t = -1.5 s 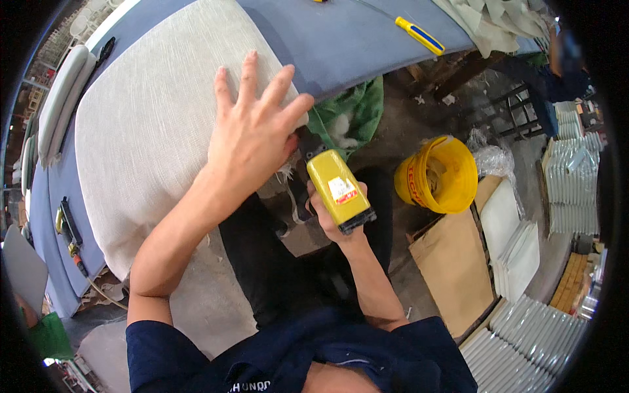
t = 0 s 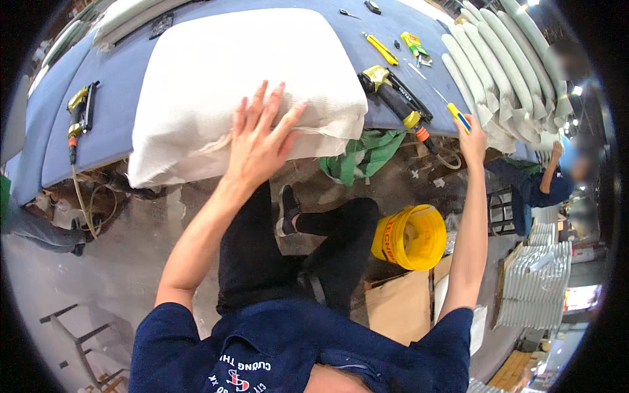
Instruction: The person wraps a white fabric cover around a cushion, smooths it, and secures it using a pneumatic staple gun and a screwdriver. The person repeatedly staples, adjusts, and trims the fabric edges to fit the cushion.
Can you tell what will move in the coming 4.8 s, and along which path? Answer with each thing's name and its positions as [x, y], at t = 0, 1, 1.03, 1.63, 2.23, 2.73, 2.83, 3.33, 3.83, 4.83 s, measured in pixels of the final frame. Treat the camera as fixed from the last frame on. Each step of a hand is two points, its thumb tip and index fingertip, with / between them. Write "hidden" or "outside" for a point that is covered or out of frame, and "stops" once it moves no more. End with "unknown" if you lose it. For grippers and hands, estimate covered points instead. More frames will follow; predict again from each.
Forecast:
long screwdriver with yellow and blue handle: [449, 106] [400, 170] [402, 172] [418, 213] [423, 150] [384, 66] [376, 71] [385, 83] [372, 79] [388, 79]
cushion with white fabric cover: [246, 90] [228, 98] [228, 98] [233, 106] [233, 94] [235, 84] [235, 84] [235, 83] [235, 83] [238, 89]
left hand: [290, 133]/[294, 100] [291, 139]/[264, 90] [291, 139]/[264, 91] [295, 142]/[262, 97] [301, 146]/[268, 101] [274, 137]/[267, 98] [271, 138]/[263, 98] [272, 137]/[263, 98] [273, 141]/[265, 100] [274, 140]/[266, 102]
right hand: [457, 121]/[465, 116] [520, 207]/[472, 212] [520, 206]/[473, 210] [514, 257]/[473, 238] [519, 103]/[484, 111] [452, 7]/[442, 20] [448, 11]/[434, 24] [473, 39]/[451, 36] [457, 32]/[438, 28] [458, 29]/[444, 32]

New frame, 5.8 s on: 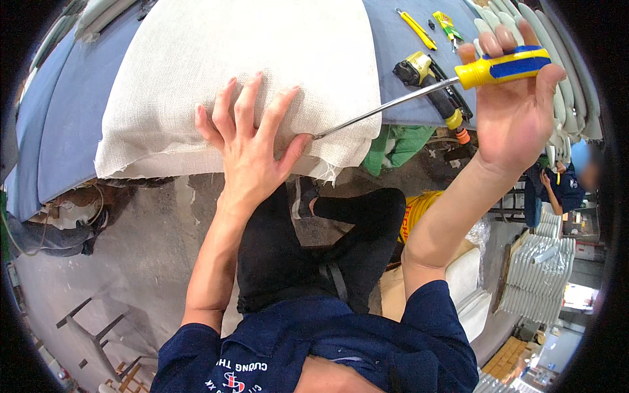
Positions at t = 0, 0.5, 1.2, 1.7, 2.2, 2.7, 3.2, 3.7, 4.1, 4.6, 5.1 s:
yellow and black pneumatic staple gun: [430, 84] [430, 84] [430, 84] [430, 84] [430, 84] [430, 84] [430, 84] [430, 84] [430, 84] [415, 74] [400, 180]
long screwdriver with yellow and blue handle: [449, 82] [412, 102] [507, 85] [483, 98] stops
cushion with white fabric cover: [246, 74] [247, 66] [255, 62] [255, 62] [261, 53] [248, 62] [251, 55] [255, 56] [252, 59] [253, 58] [249, 62]
left hand: [302, 137]/[292, 95] [306, 153]/[297, 98] [313, 126]/[354, 112] [337, 146]/[370, 122] [331, 144]/[365, 87] [399, 98]/[408, 73] [390, 79]/[396, 39] [393, 114]/[381, 83] [367, 139]/[383, 105] [368, 122]/[400, 95] [368, 113]/[404, 93]
right hand: [564, 66]/[511, 15] [462, 15]/[434, 35] [520, 94]/[511, 92] [366, 180]/[354, 173] [380, 125]/[359, 150] [354, 149]/[341, 145] [352, 148]/[338, 137] [353, 158]/[338, 140] [357, 155]/[347, 132] [427, 88]/[434, 68] [374, 182]/[383, 168]

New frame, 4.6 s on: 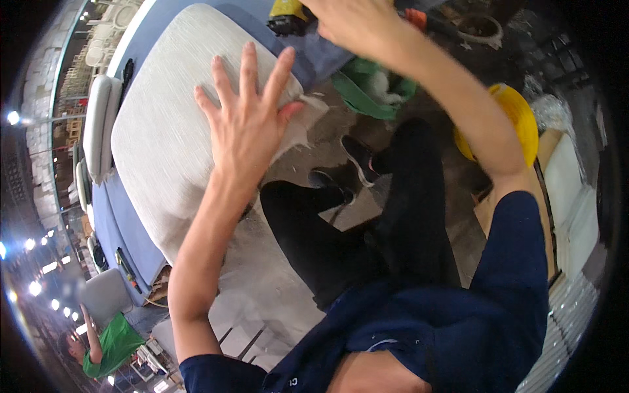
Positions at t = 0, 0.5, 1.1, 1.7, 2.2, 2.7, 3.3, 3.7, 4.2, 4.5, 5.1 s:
yellow and black pneumatic staple gun: [300, 15] [353, 149] [335, 145] [328, 138] [337, 137] [314, 154] [322, 134] [307, 162] [299, 159] [308, 152] [286, 186]
cushion with white fabric cover: [197, 123] [197, 130] [196, 129] [196, 135] [192, 144] [195, 142] [198, 135] [195, 141] [195, 136] [197, 130] [194, 143]
left hand: [298, 103]/[295, 56] [292, 94]/[293, 52] [283, 97]/[294, 48] [283, 103]/[290, 51] [276, 102]/[275, 63] [260, 112]/[279, 65] [237, 88]/[224, 55] [254, 129]/[260, 85] [252, 141]/[252, 83] [214, 91]/[203, 62] [233, 150]/[236, 103]
right hand: [329, 12]/outside [321, 170]/[328, 145] [309, 158]/[314, 134] [311, 160]/[320, 131] [316, 146]/[321, 133] [301, 171]/[301, 150] [307, 145]/[315, 123] [291, 172]/[294, 156] [289, 172]/[290, 152] [296, 163]/[297, 150] [274, 192]/[276, 178]

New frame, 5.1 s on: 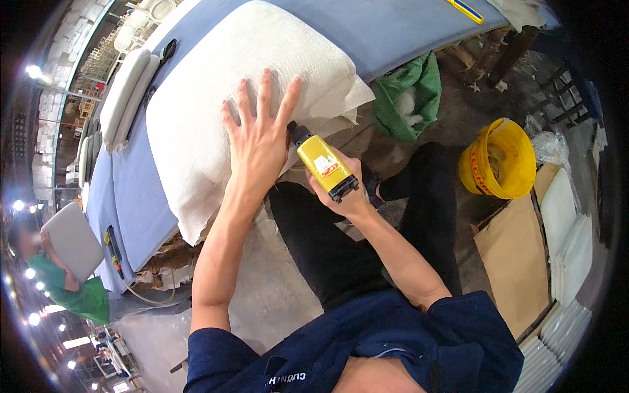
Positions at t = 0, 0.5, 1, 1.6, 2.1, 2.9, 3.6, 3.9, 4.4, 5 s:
yellow and black pneumatic staple gun: [324, 165] [346, 134] [330, 26] stops
long screwdriver with yellow and blue handle: [457, 5] [457, 5] [457, 5] hidden [281, 123] [289, 172] [186, 145] [205, 140] [214, 76] [178, 115]
cushion with white fabric cover: [244, 108] [236, 104] [233, 107] [230, 109] [228, 126] [226, 139] [216, 135] [213, 133] [214, 126] [216, 131]
left hand: [275, 128]/[296, 80] [290, 146]/[280, 79] [224, 102]/[214, 85] [229, 95]/[217, 79] [223, 96]/[210, 81] [214, 99]/[209, 87] [245, 131]/[221, 105] [266, 147]/[225, 117] [267, 148]/[228, 116] [267, 157]/[228, 118]
right hand: [308, 174]/[312, 161] [332, 155]/[334, 124] outside unknown

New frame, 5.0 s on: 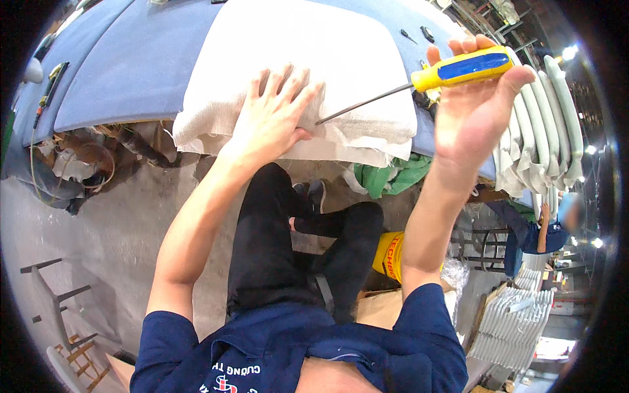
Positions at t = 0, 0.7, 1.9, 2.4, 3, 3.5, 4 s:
yellow and black pneumatic staple gun: [425, 101] [425, 101] [426, 112] [458, 109] [358, 177] [333, 168] [334, 161]
long screwdriver with yellow and blue handle: [415, 84] [397, 50] [475, 137] stops
cushion with white fabric cover: [298, 77] [306, 70] [342, 83] [365, 84] [360, 86] [361, 89] [350, 88]
left hand: [305, 133]/[321, 81] [300, 130]/[326, 82] [343, 137]/[351, 126] [357, 128]/[355, 122] [365, 123]/[390, 106] [341, 121]/[387, 110] [360, 89]/[369, 69]
right hand: [537, 84]/[481, 44] [482, 4]/outside [453, 132]/[460, 122] [467, 128]/[473, 122] [367, 174]/[367, 171] [346, 171]/[354, 160] [344, 166]/[353, 158]

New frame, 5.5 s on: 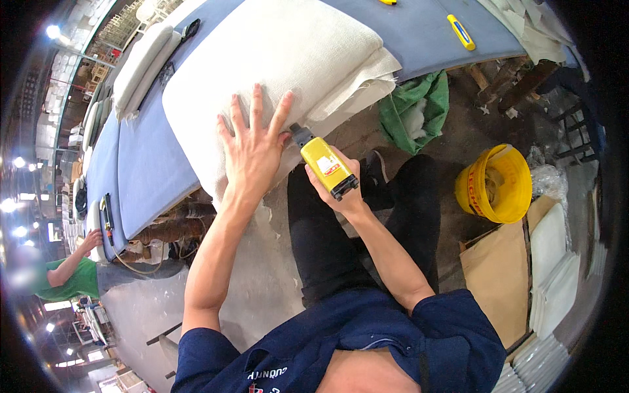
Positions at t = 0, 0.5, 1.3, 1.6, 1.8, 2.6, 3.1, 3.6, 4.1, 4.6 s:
yellow and black pneumatic staple gun: [325, 165] [317, 169] [305, 175] [312, 168] [364, 77] [357, 40] stops
long screwdriver with yellow and blue handle: [451, 18] [451, 18] [451, 18] [451, 18] [451, 18] [456, 1] [373, 133] [370, 132] [371, 136] [335, 70]
cushion with white fabric cover: [267, 84] [269, 90] [268, 88] [267, 84] [254, 87] [209, 134] [232, 130] [228, 129] [226, 128] [232, 130]
left hand: [282, 132]/[288, 94] [270, 129]/[279, 85] [266, 143]/[279, 98] [268, 156]/[280, 102] [303, 181]/[296, 133] [238, 190]/[220, 171] [277, 153]/[235, 135] [278, 146]/[236, 135] stops
right hand: [306, 171]/[312, 157] [301, 178]/[307, 162] [294, 181]/[298, 167] [301, 179]/[307, 157] [351, 94]/[368, 70] [460, 25]/[464, 15] [418, 142]/[395, 114] [414, 138]/[397, 115] [414, 145]/[398, 121] [386, 71]/[358, 47]

